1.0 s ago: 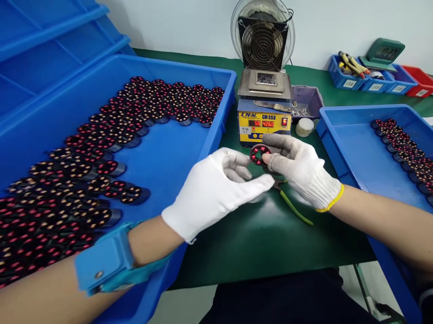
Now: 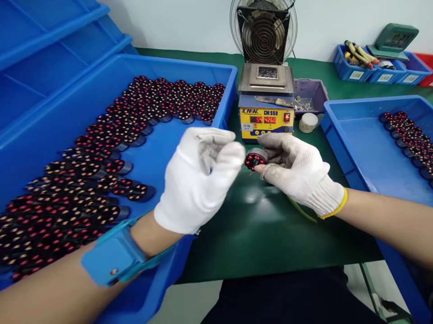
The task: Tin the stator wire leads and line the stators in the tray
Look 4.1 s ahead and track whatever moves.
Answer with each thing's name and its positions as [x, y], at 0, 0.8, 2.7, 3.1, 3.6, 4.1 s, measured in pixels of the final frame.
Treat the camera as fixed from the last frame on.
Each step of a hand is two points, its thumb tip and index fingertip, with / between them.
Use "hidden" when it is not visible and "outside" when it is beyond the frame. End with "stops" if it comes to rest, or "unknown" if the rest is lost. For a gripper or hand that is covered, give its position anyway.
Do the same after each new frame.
black stator with red windings: [256, 160] [266, 147] [234, 130] [249, 135] [277, 54] [275, 64]
left hand: [232, 144]/[232, 147] [250, 169]/[245, 179] [247, 146]/[243, 152] [244, 147]/[246, 153] [251, 148]/[252, 154] [254, 150]/[253, 158]
right hand: [255, 167]/[256, 142] [267, 152]/[266, 127] unknown

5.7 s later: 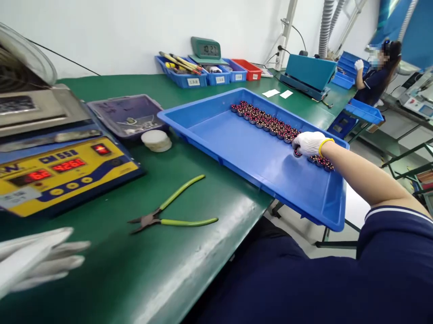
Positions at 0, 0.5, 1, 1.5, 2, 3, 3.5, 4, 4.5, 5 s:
black stator with red windings: hidden hidden hidden hidden hidden [1, 263] [32, 260] [56, 230] [18, 240] outside
right hand: [299, 151]/[295, 151] [303, 144]/[303, 141] unknown

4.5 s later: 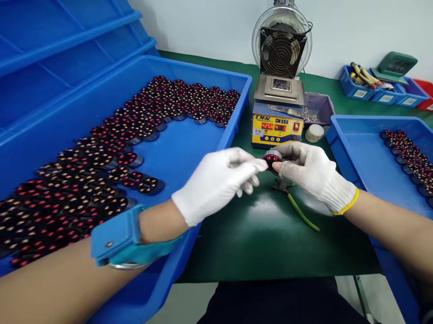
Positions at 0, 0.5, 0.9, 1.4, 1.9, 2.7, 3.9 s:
black stator with red windings: [273, 159] [272, 157] [272, 160] [273, 160] [276, 156] [296, 64] [255, 123]
left hand: [263, 163]/[255, 168] [259, 166]/[259, 171] [267, 169]/[260, 181] [255, 178]/[250, 200] [257, 173]/[243, 196] [275, 198]/[257, 210] [258, 153]/[252, 143]
right hand: [272, 166]/[269, 158] [272, 163]/[271, 155] [271, 168]/[268, 157] [273, 167]/[271, 160] [276, 162]/[275, 156] [301, 67]/[303, 61] [254, 116]/[252, 106]

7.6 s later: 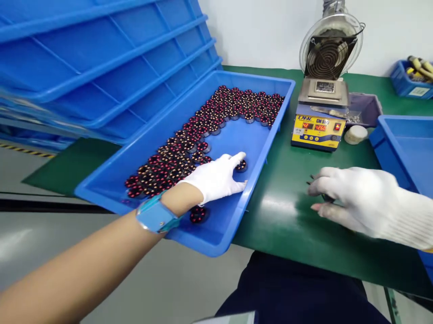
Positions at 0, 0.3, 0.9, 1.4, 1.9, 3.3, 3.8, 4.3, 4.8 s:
black stator with copper windings: [240, 166] [260, 162] [327, 148] [319, 153] [313, 150] [319, 156] [316, 159] [319, 159] [322, 155]
left hand: [247, 179]/[244, 152] [251, 149]/[249, 151] [321, 143]/[314, 145] [317, 167]/[309, 145] [316, 166]/[306, 141] [321, 181]/[292, 170] [316, 182]/[296, 163] [319, 174]/[298, 172] [319, 171]/[304, 177]
right hand: [318, 206]/[313, 196] [304, 197]/[299, 190] [319, 158]/[308, 143] [315, 153]/[320, 166] [322, 151]/[325, 160] [314, 161]/[310, 146] [313, 164]/[308, 149] [314, 166]/[307, 150] [316, 157]/[313, 148]

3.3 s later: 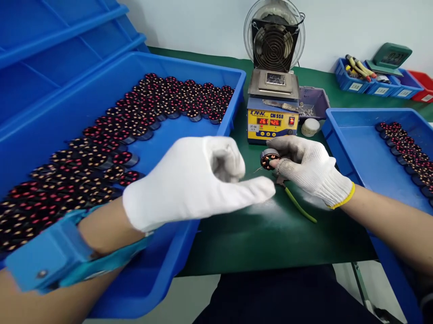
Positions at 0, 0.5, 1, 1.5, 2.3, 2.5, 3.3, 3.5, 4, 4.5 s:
black stator with copper windings: [269, 159] [267, 163] [268, 165] [270, 158] [282, 128] [286, 71] [279, 66] [276, 64] [254, 134] [275, 84]
left hand: [275, 187]/[243, 180] [274, 187]/[252, 168] [276, 177]/[255, 178] [276, 174]/[261, 183] [278, 188]/[261, 200] [274, 200]/[261, 206] [272, 198]/[264, 200] [277, 174]/[272, 164] [261, 145]/[256, 137] [266, 148]/[263, 145]
right hand: [271, 163]/[265, 147] [270, 166]/[263, 150] [271, 168]/[262, 152] [272, 159]/[268, 149] [284, 128]/[279, 111] [288, 77]/[286, 60] [282, 69]/[280, 59] [274, 64]/[277, 55] [248, 136]/[251, 141] [275, 84]/[276, 82]

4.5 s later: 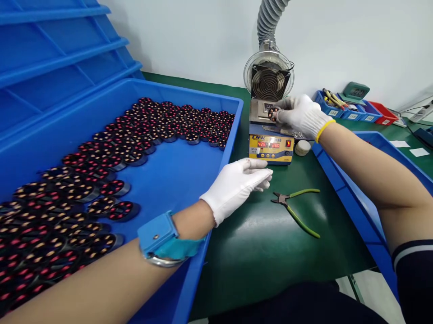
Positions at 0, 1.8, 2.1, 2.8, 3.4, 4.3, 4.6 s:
black stator with copper windings: [274, 114] [409, 211] hidden hidden hidden hidden hidden
black stator with red windings: hidden hidden [94, 308] [185, 211] [257, 175] [255, 181] [261, 182]
right hand: [274, 115]/[275, 113] [409, 211]/[405, 207] unknown

